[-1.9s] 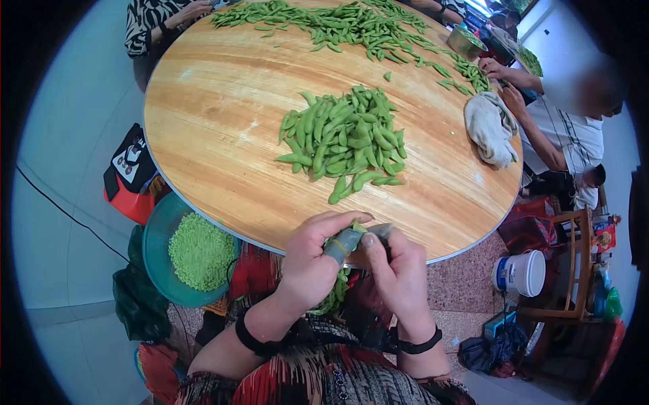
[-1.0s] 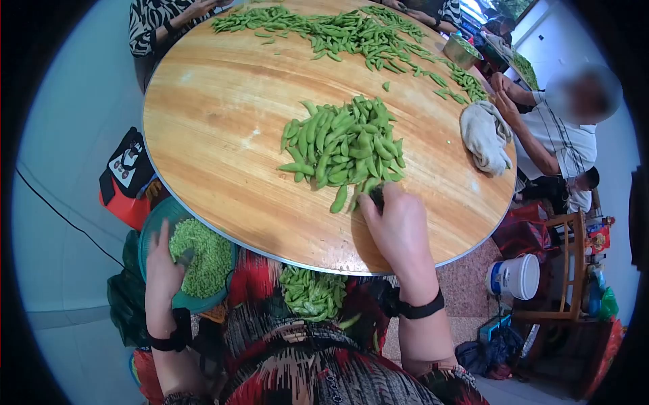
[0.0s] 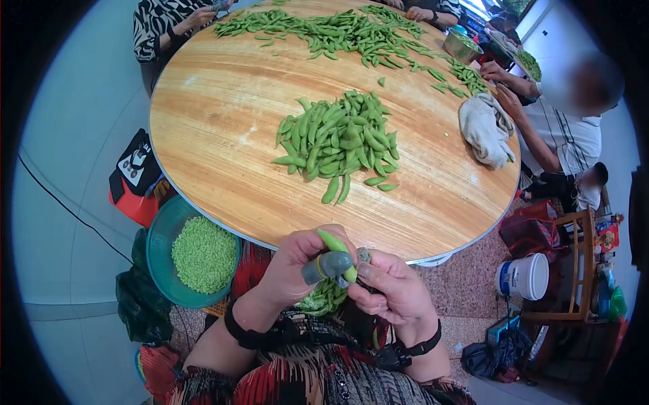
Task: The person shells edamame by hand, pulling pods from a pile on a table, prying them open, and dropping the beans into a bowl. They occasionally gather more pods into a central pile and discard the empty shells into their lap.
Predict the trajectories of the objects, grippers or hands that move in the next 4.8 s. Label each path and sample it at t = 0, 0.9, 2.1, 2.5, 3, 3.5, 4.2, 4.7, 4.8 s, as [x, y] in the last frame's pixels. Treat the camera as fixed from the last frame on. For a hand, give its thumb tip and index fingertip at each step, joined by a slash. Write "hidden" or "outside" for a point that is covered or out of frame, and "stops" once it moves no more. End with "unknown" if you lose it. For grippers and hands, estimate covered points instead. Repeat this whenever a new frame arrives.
green edamame pod: [340, 253] [349, 276] [349, 241] [336, 236] hidden hidden hidden hidden hidden
green edamame pod: [386, 187] [386, 187] [386, 187] [386, 187] [391, 203] [351, 252] [334, 259] hidden hidden
green edamame pod: [375, 181] [375, 181] [375, 181] [375, 181] [375, 181] [375, 181] [375, 181] [391, 176] [387, 191]
handful of shelled beans: hidden hidden [333, 243] [334, 241] [335, 238] [321, 245] [315, 239] [328, 251] [331, 254]
left hand: [347, 269]/[349, 263] [343, 281]/[350, 235] [358, 250]/[355, 243] [311, 244]/[338, 218] [359, 247]/[365, 227] [349, 240]/[348, 239] [330, 247]/[339, 228] [333, 277]/[355, 265] [356, 265]/[370, 243]
right hand: [362, 262]/[356, 279] [361, 272]/[359, 259] [368, 255]/[363, 261] [368, 234]/[370, 248] [398, 210]/[398, 213] [365, 259]/[357, 275] [361, 233]/[349, 249] [395, 186]/[409, 191] [401, 206]/[401, 210]

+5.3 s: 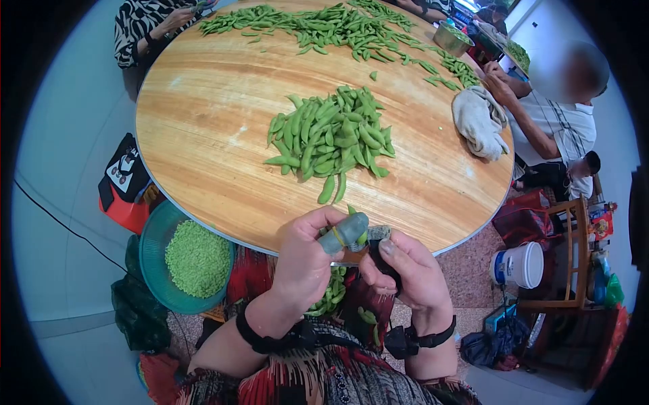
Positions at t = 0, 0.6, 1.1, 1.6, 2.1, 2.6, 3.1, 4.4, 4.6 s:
green edamame pod: [358, 229] [344, 231] [379, 264] hidden hidden hidden hidden hidden hidden
green edamame pod: [374, 168] [374, 168] [372, 175] [362, 243] [349, 243] [307, 233] hidden hidden hidden
green edamame pod: [341, 187] [341, 187] [341, 187] [341, 187] [341, 187] [339, 190] [352, 224] [358, 239] [353, 241]
handful of shelled beans: [327, 251] [324, 243] [338, 254] [323, 238] [328, 252] [323, 246] [319, 241] hidden hidden
left hand: [354, 230]/[355, 222] [346, 249]/[346, 228] [356, 262]/[376, 236] [356, 233]/[356, 228] [359, 253]/[355, 240] [303, 241]/[316, 217] [350, 242]/[345, 218] [340, 261]/[363, 218] [339, 264]/[362, 221]
right hand: [381, 246]/[368, 255] [365, 240]/[354, 252] [387, 190]/[396, 183] [382, 248]/[373, 261] [366, 245]/[358, 257] [344, 201]/[348, 191] [359, 222]/[357, 231] [365, 244]/[361, 241] [361, 247]/[360, 245]

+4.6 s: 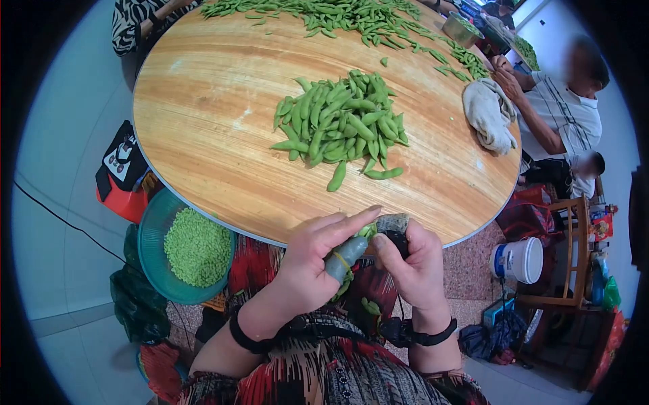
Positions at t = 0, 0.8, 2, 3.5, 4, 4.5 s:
green edamame pod: [337, 176] [337, 176] [338, 223] hidden hidden hidden
green edamame pod: [383, 174] [383, 174] [383, 174] [371, 186] [336, 198] [347, 212]
handful of shelled beans: hidden [327, 225] hidden [316, 215] hidden hidden
left hand: [352, 257]/[378, 211] [359, 234]/[353, 220] [337, 217]/[342, 211] [349, 220]/[350, 190] [338, 205]/[343, 197] [350, 224]/[354, 213]
right hand: [376, 239]/[374, 237] [375, 215]/[370, 218] [360, 233]/[351, 256] [384, 206]/[384, 200] [369, 227]/[356, 246] [370, 228]/[363, 244]

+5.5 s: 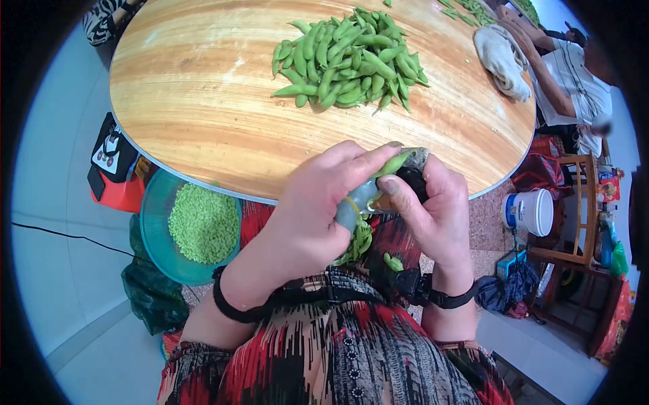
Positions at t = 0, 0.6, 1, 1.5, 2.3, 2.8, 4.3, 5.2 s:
green edamame pod: hidden hidden [362, 156] [356, 172] [384, 223] hidden hidden hidden
green edamame pod: hidden hidden hidden hidden hidden [398, 172] [329, 127] hidden
left hand: [354, 195]/[394, 146] [356, 175]/[371, 132] [375, 172]/[375, 152] [366, 188]/[367, 182] [363, 214]/[395, 190] [383, 177]/[397, 145] [328, 135]/[340, 120] [376, 152]/[381, 135]
right hand: [382, 182]/[387, 170] [400, 181]/[405, 165] [399, 192]/[389, 217] [385, 195]/[373, 202] [415, 97]/[429, 104] [413, 175]/[406, 193] [383, 132]/[397, 146] [415, 171]/[412, 203]

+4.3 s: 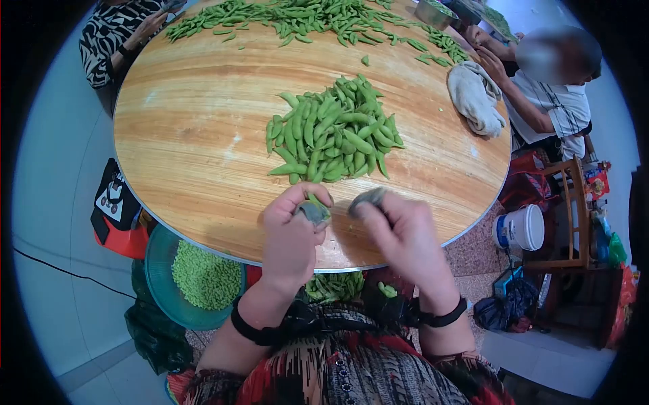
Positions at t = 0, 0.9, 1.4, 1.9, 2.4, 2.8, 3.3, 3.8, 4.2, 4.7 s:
green edamame pod: hidden [365, 226] [364, 238] [346, 214] [389, 310] hidden hidden hidden hidden hidden
green edamame pod: hidden hidden hidden hidden [390, 189] [388, 236] [376, 238] [375, 230] [366, 217] [370, 235]
handful of shelled beans: hidden [327, 229] hidden hidden hidden hidden [341, 242] [341, 238] [345, 225] hidden
left hand: [318, 212]/[327, 201] [356, 227]/[360, 212] [360, 242]/[367, 226] [337, 222]/[345, 201] [379, 282]/[403, 254] [373, 245]/[384, 224] [367, 245]/[370, 229] [369, 239]/[370, 229] [373, 233]/[370, 213] [360, 235]/[377, 197]
right hand: [361, 210]/[373, 219] [387, 241]/[386, 265] [373, 238]/[372, 260] [373, 191]/[380, 206] [391, 205]/[400, 202] [407, 233]/[397, 241] [394, 245]/[384, 262] [394, 238]/[384, 256] [384, 226]/[378, 236] [380, 206]/[373, 211]

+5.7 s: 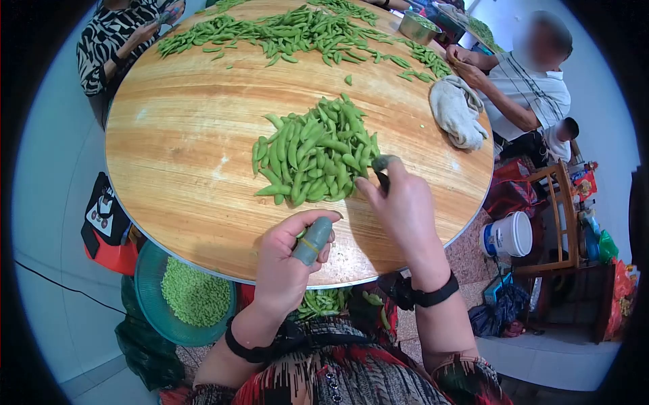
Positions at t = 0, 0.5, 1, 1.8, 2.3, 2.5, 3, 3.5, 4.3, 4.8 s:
green edamame pod: hidden [368, 232] [353, 234] [342, 232] [368, 273] hidden hidden hidden hidden hidden
green edamame pod: hidden hidden hidden hidden [369, 170] [373, 231] [358, 250] [346, 228] [345, 245] [344, 257]
left hand: [329, 234]/[334, 215] [350, 238]/[368, 211] [342, 231]/[345, 222] [343, 243]/[346, 228] [353, 270]/[371, 257] [354, 247]/[362, 227] [344, 239]/[345, 235] [357, 233]/[353, 218] [354, 244]/[369, 211] [327, 267]/[329, 248]
right hand: [368, 179]/[382, 179] [384, 226]/[381, 230] [376, 238]/[370, 262] [367, 236]/[366, 256] [376, 187]/[385, 183] [386, 243]/[376, 245] [377, 254]/[371, 271] [362, 242]/[361, 257] [375, 217]/[372, 221] [360, 228]/[354, 229]

